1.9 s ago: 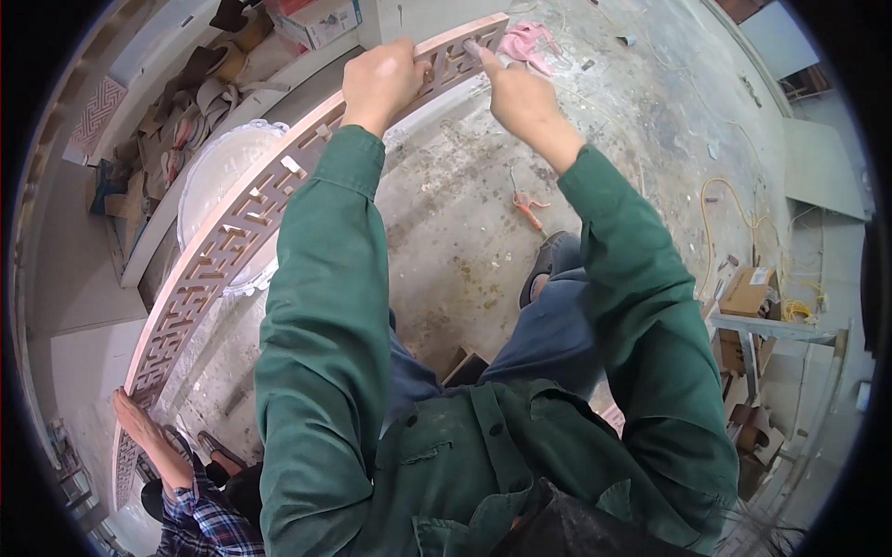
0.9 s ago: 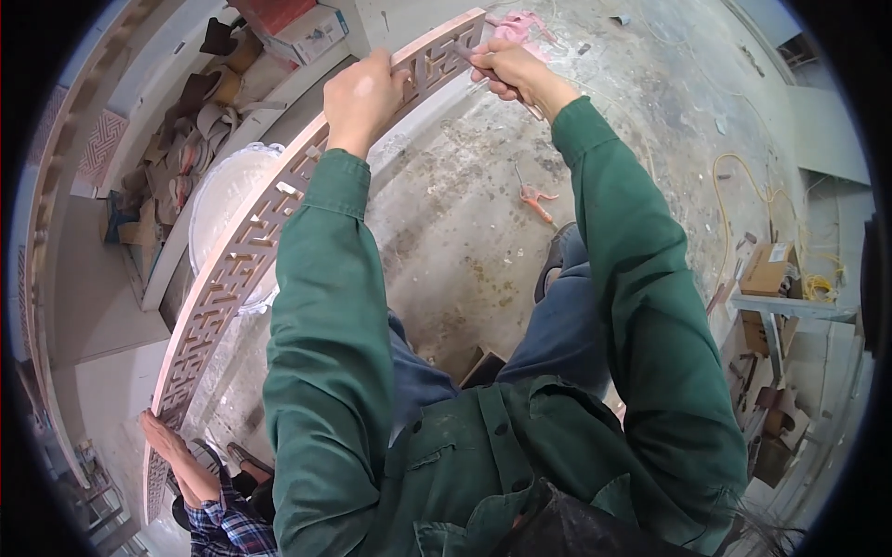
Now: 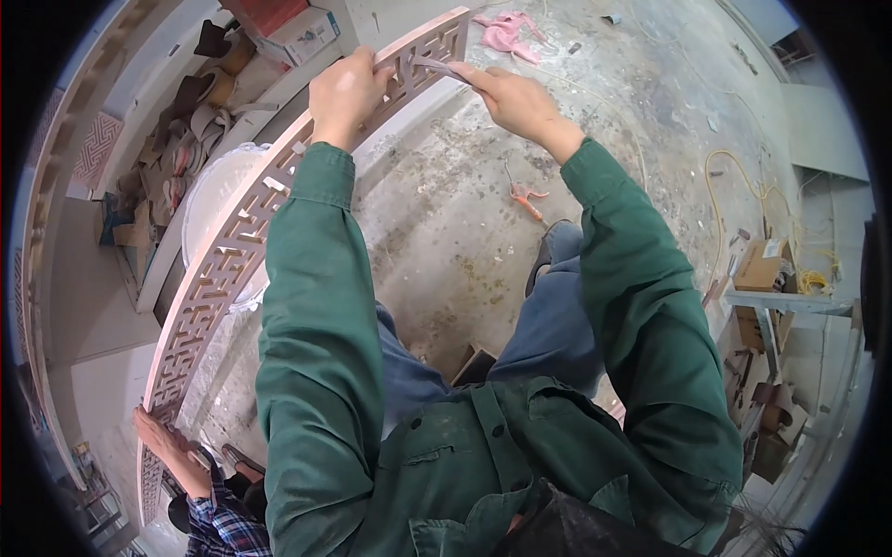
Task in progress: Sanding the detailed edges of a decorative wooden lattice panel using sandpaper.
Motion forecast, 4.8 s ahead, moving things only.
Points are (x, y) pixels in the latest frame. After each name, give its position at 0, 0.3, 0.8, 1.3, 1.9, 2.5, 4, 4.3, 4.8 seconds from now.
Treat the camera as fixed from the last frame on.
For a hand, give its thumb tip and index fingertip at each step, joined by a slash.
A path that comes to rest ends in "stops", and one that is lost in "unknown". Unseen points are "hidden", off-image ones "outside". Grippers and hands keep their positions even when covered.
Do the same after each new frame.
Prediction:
reddish-brown sandpaper: (438, 67) (448, 70) (443, 63) (442, 62) (436, 66) (430, 70) (438, 59) (429, 65) (417, 75)
right hand: (484, 89)/(455, 67) (494, 93)/(462, 70) (473, 81)/(456, 60) (465, 81)/(466, 78) (447, 70)/(448, 67) (452, 89)/(453, 83) (463, 79)/(460, 71) (444, 73)/(440, 74) (430, 86)/(431, 89)

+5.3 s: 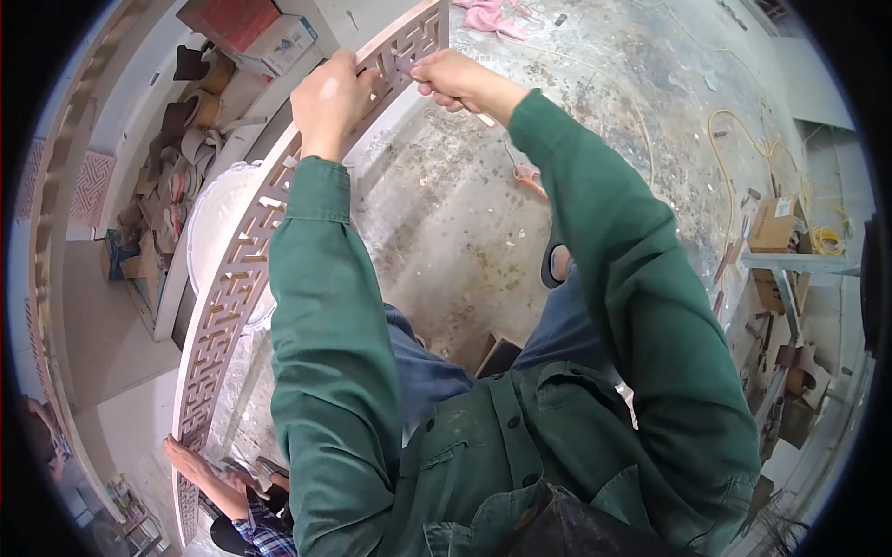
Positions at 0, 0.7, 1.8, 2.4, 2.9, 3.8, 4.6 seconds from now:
reddish-brown sandpaper: (406, 65) (412, 72) (399, 54) (402, 59) (407, 58) (424, 77) (410, 88)
thin pale wooden stick: (475, 113) hidden hidden (492, 114) (493, 112) hidden hidden
right hand: (412, 75)/(413, 83) (423, 90)/(426, 91) (404, 64)/(409, 78) (412, 63)/(405, 77) (418, 63)/(408, 74) (437, 84)/(445, 93) (423, 113)/(425, 118)

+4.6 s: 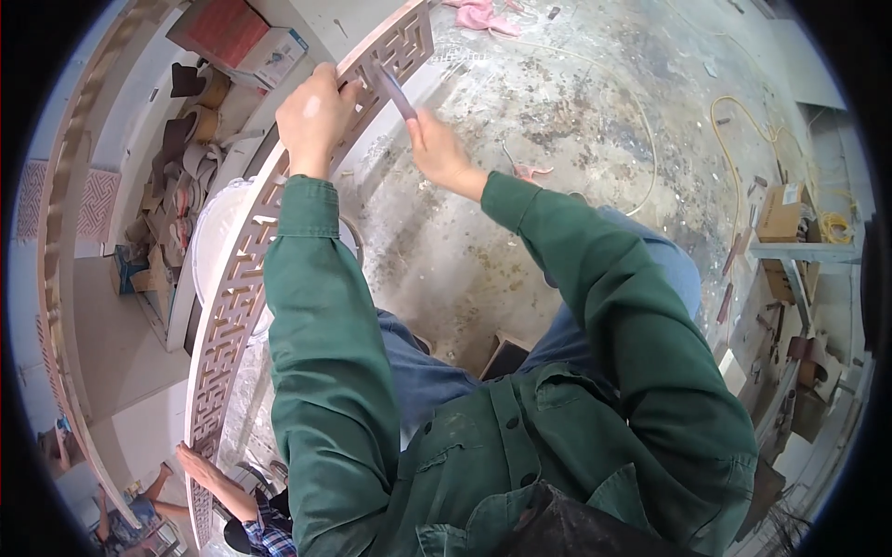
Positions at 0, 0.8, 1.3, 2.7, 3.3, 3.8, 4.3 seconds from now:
reddish-brown sandpaper: (397, 95) (403, 68) (466, 134) (247, 114) (251, 117) (259, 116) (260, 117)
thin pale wooden stick: hidden hidden hidden (376, 120) (392, 105) (400, 92) (385, 107)
left hand: (355, 85)/(333, 88) (357, 84)/(331, 87) (480, 162)/(479, 122) (211, 114)/(237, 102) (217, 114)/(245, 104) (229, 115)/(252, 106) (227, 120)/(253, 97)
right hand: (411, 120)/(415, 124) (430, 79)/(441, 89) (469, 158)/(486, 133) (463, 134)/(463, 139) (468, 128)/(477, 133) (476, 110)/(483, 108) (499, 121)/(462, 95)

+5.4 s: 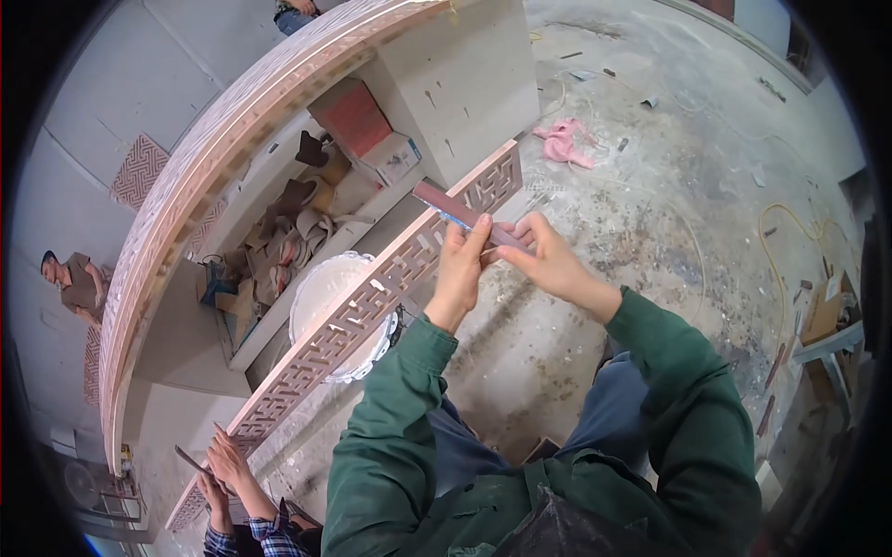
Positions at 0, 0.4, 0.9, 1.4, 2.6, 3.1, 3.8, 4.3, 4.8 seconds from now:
reddish-brown sandpaper: (470, 219) (458, 219) (455, 235) (466, 263) (464, 292) (480, 252) (463, 244) stops
thin pale wooden stick: (545, 277) (564, 294) (558, 295) (552, 296) hidden hidden hidden hidden hidden
left hand: (477, 218)/(481, 216) (453, 221)/(452, 198) (456, 234)/(453, 224) (432, 242)/(410, 203) (439, 278)/(443, 272) (444, 232)/(454, 235) (472, 233)/(473, 233) (465, 235)/(464, 241) (468, 236)/(471, 244)
right hand: (501, 251)/(513, 235) (500, 240)/(503, 249) (491, 246)/(493, 258) (502, 255)/(502, 273) (491, 298)/(489, 283) (486, 258)/(492, 253) (484, 248)/(489, 240) (480, 255)/(480, 243) (480, 257)/(483, 245)

